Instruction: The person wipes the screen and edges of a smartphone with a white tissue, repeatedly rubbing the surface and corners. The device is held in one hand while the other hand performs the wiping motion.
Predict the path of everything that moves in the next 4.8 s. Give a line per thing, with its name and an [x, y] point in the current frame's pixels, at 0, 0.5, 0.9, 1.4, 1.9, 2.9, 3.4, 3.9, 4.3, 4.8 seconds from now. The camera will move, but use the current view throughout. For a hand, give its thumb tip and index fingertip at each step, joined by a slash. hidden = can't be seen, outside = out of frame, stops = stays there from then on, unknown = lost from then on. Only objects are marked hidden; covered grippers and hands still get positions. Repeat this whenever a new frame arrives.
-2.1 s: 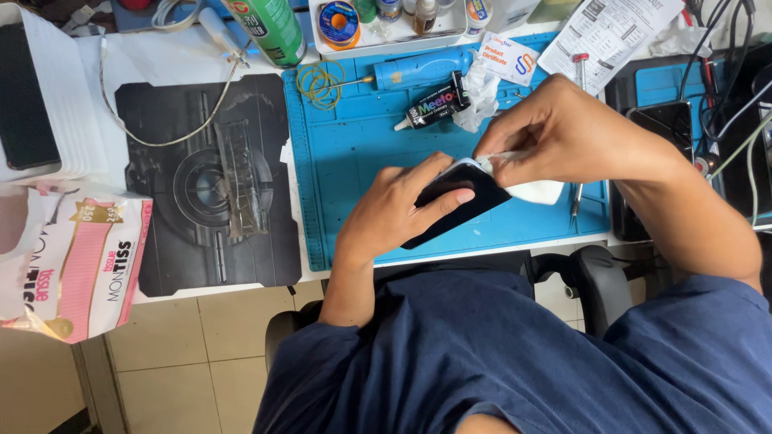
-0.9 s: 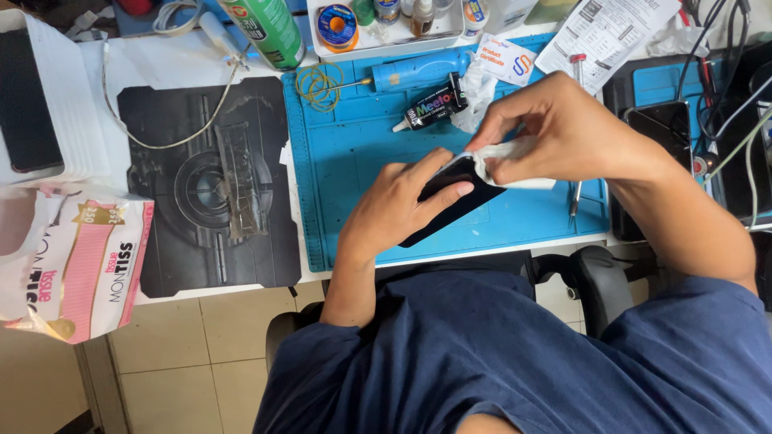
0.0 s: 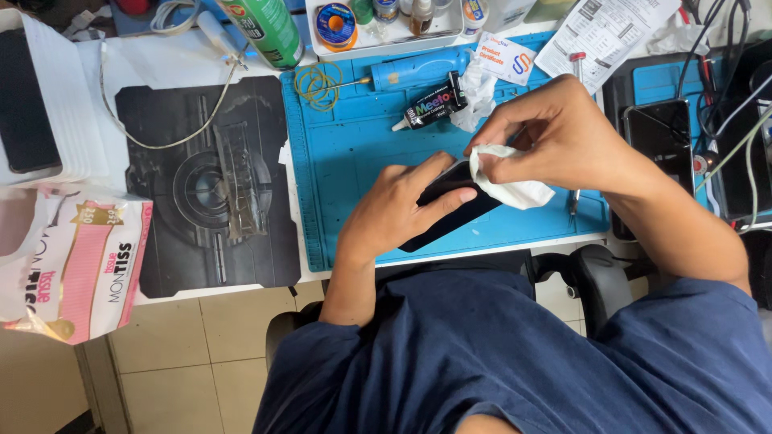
black smartphone: [454, 205] [444, 197] [454, 206] [442, 196] [453, 205] [449, 194] [456, 193] [464, 195] [457, 180] [457, 177]
white tissue: [508, 176] [522, 175] [498, 163] [522, 179] [500, 160] [530, 177] [481, 174] [497, 166] [505, 153] [477, 161]
left hand: [469, 195]/[453, 161] [463, 188]/[443, 168] [470, 192]/[453, 168] [461, 180]/[439, 164] [465, 186]/[443, 168] [458, 178]/[429, 169] [473, 181]/[458, 154] [481, 172]/[460, 158] [464, 160]/[445, 147] [434, 169]/[435, 141]
right hand: [489, 166]/[475, 152] [501, 182]/[473, 140] [481, 166]/[461, 131] [499, 177]/[468, 129] [481, 166]/[461, 132] [523, 168]/[522, 133] [470, 153]/[473, 141] [483, 149]/[490, 138] [500, 126]/[499, 87] [477, 132]/[494, 88]

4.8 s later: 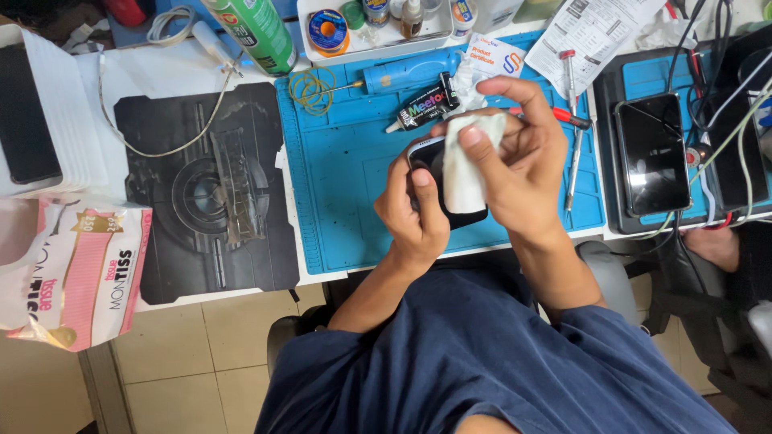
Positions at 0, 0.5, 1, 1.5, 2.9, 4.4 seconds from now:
black smartphone: [449, 178] [457, 160] [454, 171] [471, 162] [477, 164] [459, 186]
white tissue: [468, 162] [465, 162] [472, 157] [453, 176] [463, 173] [534, 139]
left hand: [426, 171]/[427, 143] [432, 164]/[430, 141] [429, 177]/[428, 146] [436, 175]/[431, 150] [444, 171]/[443, 150] [433, 158]/[443, 142]
right hand: [467, 134]/[483, 89] [444, 141]/[483, 77] [469, 125]/[461, 115] [434, 162]/[461, 92] [439, 159]/[495, 82] [510, 149]/[500, 127]

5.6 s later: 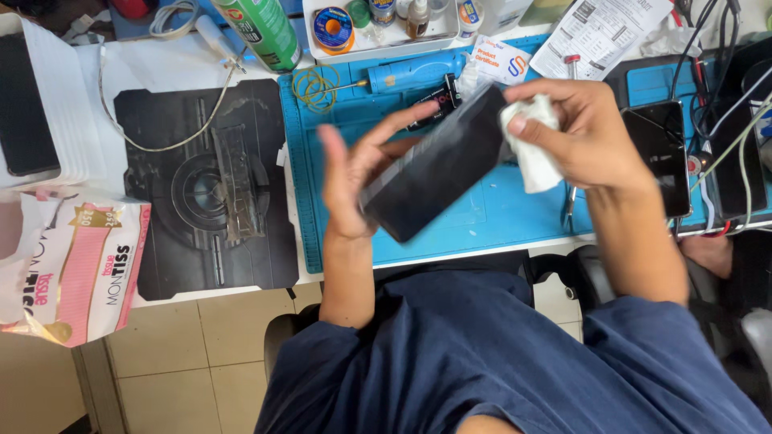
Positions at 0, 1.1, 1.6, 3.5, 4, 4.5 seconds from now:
black smartphone: [437, 163] [391, 113] [390, 113] [393, 111] [396, 110] [401, 113]
white tissue: [532, 142] [525, 101] [563, 56] hidden hidden [563, 5]
left hand: [329, 133]/[423, 105] [402, 129]/[365, 93] [400, 128]/[363, 93] [403, 122]/[373, 92] [407, 124]/[375, 91] [413, 127]/[379, 90]
right hand: [507, 127]/[502, 100] [533, 92]/[527, 43] [550, 64]/[551, 19] unknown

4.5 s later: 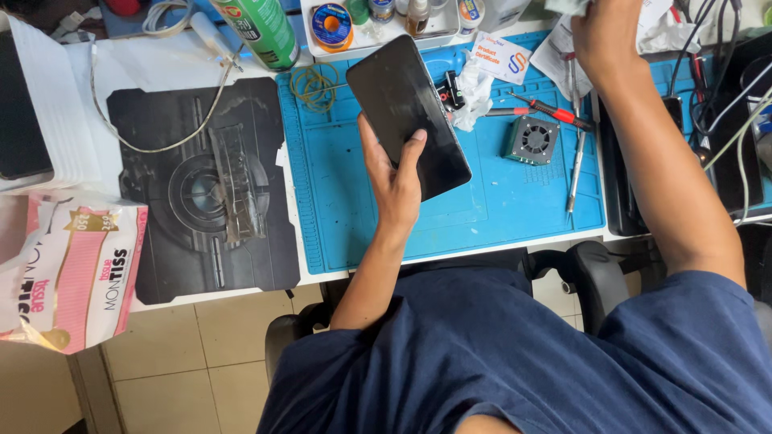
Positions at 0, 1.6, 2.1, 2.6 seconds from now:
black smartphone: [408, 118] [419, 109] [416, 106] [428, 108]
left hand: [420, 132]/[385, 96] [455, 148]/[381, 88] [449, 138]/[383, 86] [450, 138]/[416, 76]

